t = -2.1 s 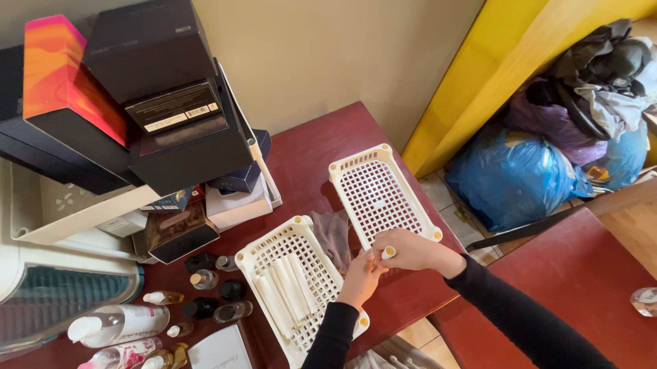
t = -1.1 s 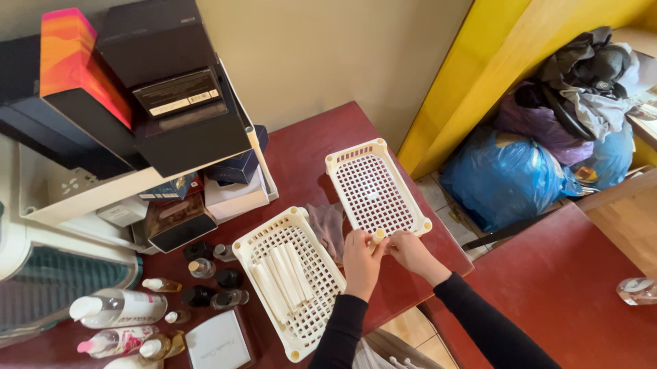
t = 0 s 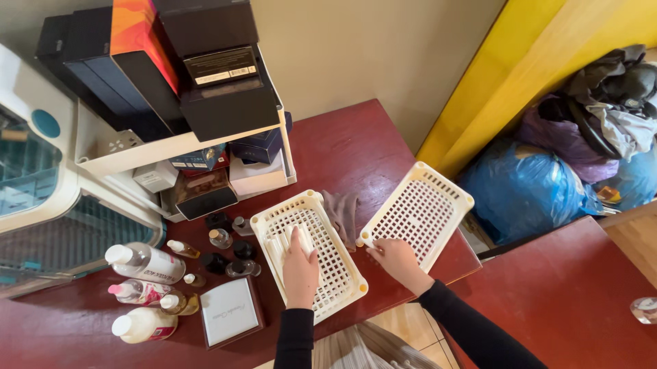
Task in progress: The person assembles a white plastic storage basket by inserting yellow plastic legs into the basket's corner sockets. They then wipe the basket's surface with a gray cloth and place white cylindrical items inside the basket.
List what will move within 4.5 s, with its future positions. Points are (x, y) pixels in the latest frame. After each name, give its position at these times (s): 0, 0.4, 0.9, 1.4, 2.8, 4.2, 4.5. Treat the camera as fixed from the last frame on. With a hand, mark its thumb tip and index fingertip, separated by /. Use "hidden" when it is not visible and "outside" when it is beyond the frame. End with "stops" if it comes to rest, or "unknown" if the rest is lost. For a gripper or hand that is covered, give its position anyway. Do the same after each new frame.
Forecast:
white perforated plastic basket: (417, 217) (422, 245) (412, 238) (402, 243) stops
gray cloth: (342, 215) (342, 215) (342, 215) (348, 205) (397, 213) (398, 243) (400, 245)
left hand: (314, 252)/(291, 225) (308, 255)/(295, 226) (288, 252)/(264, 235) (277, 239)/(263, 220) (369, 202)/(375, 208) (377, 261)/(378, 262) (376, 272)/(375, 263)
right hand: (368, 251)/(377, 252) (357, 248)/(368, 245) (348, 234)/(359, 219) (341, 232)/(342, 222) (428, 201)/(420, 196) (435, 262)/(434, 257) (442, 259)/(437, 255)

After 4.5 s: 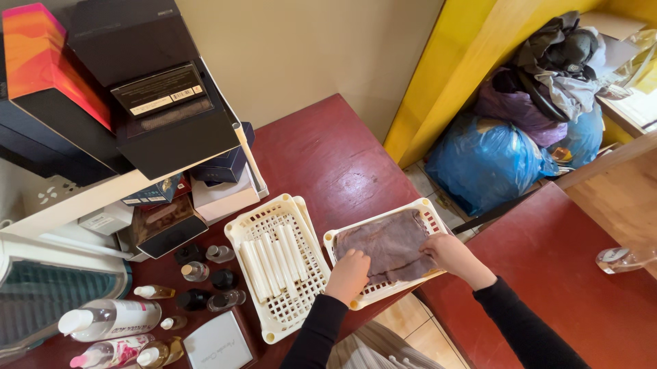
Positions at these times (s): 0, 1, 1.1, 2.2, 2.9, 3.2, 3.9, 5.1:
gray cloth: (385, 247) (386, 245) (385, 245) (392, 231) (387, 250) (387, 250) (387, 251) (397, 252)
left hand: (366, 280)/(364, 271) (365, 274)/(364, 263) (361, 272)/(361, 264) (363, 261)/(368, 258) (355, 267)/(356, 265) (352, 266)/(351, 262) (359, 280)/(360, 280) (353, 242)/(355, 242)
right hand: (428, 254)/(422, 251) (437, 235)/(422, 234) (444, 244)/(427, 242) (445, 243)/(438, 245) (433, 249)/(431, 249) (431, 251)/(427, 249) (428, 270)/(426, 265) (445, 232)/(439, 222)

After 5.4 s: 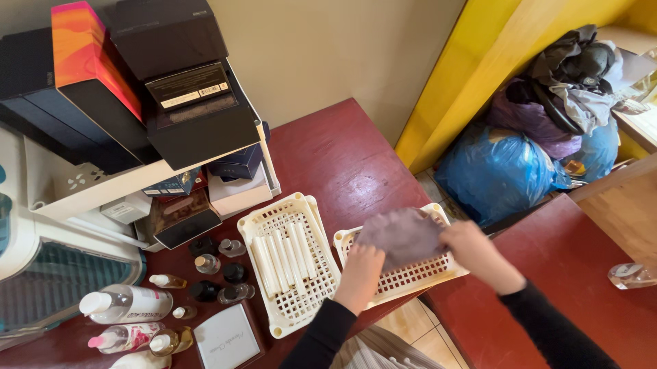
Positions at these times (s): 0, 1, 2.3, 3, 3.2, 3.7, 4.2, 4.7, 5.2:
gray cloth: (401, 237) (402, 239) (398, 256) (402, 258) (406, 255) (411, 266) (408, 261) (403, 254) (404, 247)
left hand: (376, 264)/(379, 263) (359, 244)/(361, 241) (377, 276)/(388, 257) (372, 262)/(374, 261) (389, 284)/(384, 276) (389, 301)/(388, 292) (378, 278)/(378, 271) (376, 286)/(375, 283) (360, 250)/(361, 245)
right hand: (452, 248)/(446, 246) (436, 220)/(438, 218) (426, 261)/(413, 249) (436, 246)/(433, 240) (469, 265)/(463, 257) (470, 279)/(462, 276) (451, 257)/(446, 246) (460, 268)/(458, 261) (432, 226)/(431, 220)

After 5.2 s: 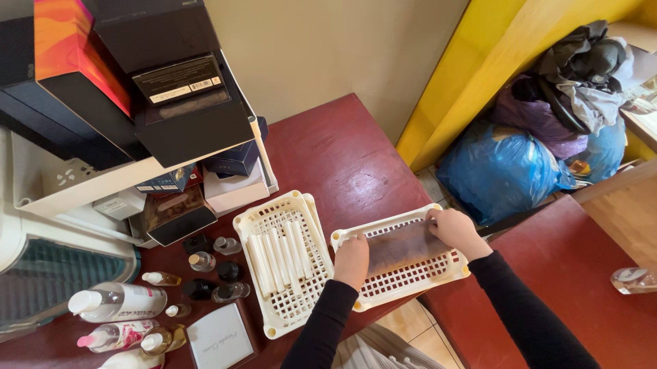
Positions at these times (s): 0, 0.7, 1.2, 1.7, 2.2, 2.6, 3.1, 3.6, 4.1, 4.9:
gray cloth: (402, 247) (405, 244) (399, 252) (396, 255) (399, 254) (403, 258) (398, 260) (382, 239) (367, 249) (415, 236)
left hand: (358, 249)/(359, 244) (366, 253)/(362, 240) (370, 263)/(377, 254) (377, 261)/(369, 272) (376, 266)/(376, 235) (390, 260)/(386, 246) (358, 275)/(349, 234) (357, 286)/(341, 232) (356, 291)/(341, 233) (360, 286)/(344, 235)
right hand: (432, 227)/(431, 220) (395, 269)/(389, 242) (390, 271)/(389, 257) (391, 271)/(401, 258) (393, 280)/(395, 263) (412, 260)/(412, 252) (406, 260)/(410, 251) (389, 252)/(377, 236) (369, 262)/(360, 247) (416, 249)/(404, 234)

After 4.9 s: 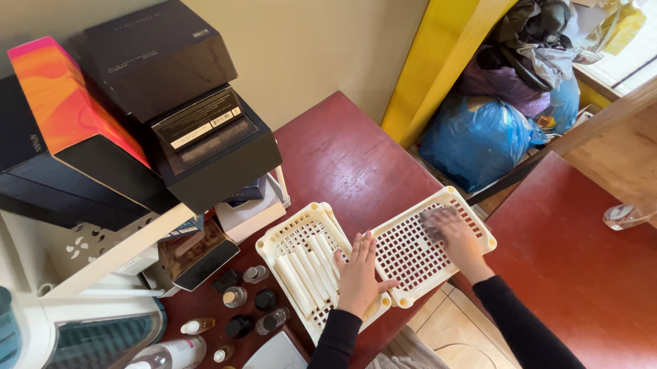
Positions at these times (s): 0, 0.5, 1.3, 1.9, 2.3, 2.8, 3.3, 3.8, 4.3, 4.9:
gray cloth: (437, 223) (418, 245) (447, 245) (456, 248) (427, 267) (438, 275) (432, 280) (415, 258) (397, 241) (398, 235)
left hand: (399, 285)/(371, 238) (398, 286)/(369, 238) (399, 286)/(369, 237) (400, 285)/(370, 238) (399, 284)/(379, 246) (404, 312)/(399, 297) (409, 313)/(401, 298) (427, 310)/(415, 295) stops
right hand: (441, 236)/(427, 224) (429, 261)/(412, 249) (456, 260)/(442, 247) (466, 261)/(451, 248) (437, 279)/(421, 270) (453, 288)/(432, 276) (448, 296)/(433, 284) (429, 275)/(413, 267) (409, 250)/(395, 244) (413, 247)/(395, 239)

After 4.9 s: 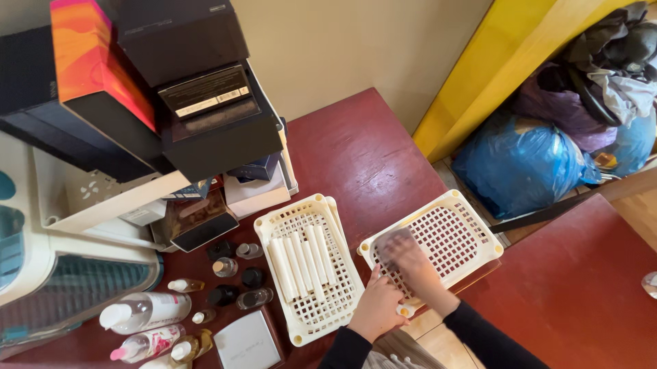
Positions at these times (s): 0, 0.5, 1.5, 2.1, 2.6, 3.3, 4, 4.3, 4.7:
gray cloth: (394, 246) (412, 221) (426, 212) (435, 220) (446, 231) (436, 254) (377, 266) (389, 285) (442, 273)
left hand: (407, 325)/(399, 308) (390, 275)/(388, 261) (370, 256)/(365, 239) (369, 256)/(363, 236) (372, 261)/(365, 241) (373, 265)/(369, 253) (357, 245)/(360, 233) (358, 247)/(365, 236) (376, 259)/(374, 232)
right hand: (407, 261)/(390, 249) (424, 232)/(405, 220) (426, 224)/(415, 209) (433, 226)/(423, 216) (448, 245)/(435, 229) (437, 271)/(425, 260) (383, 283)/(369, 270) (396, 303)/(379, 288) (448, 288)/(435, 271)

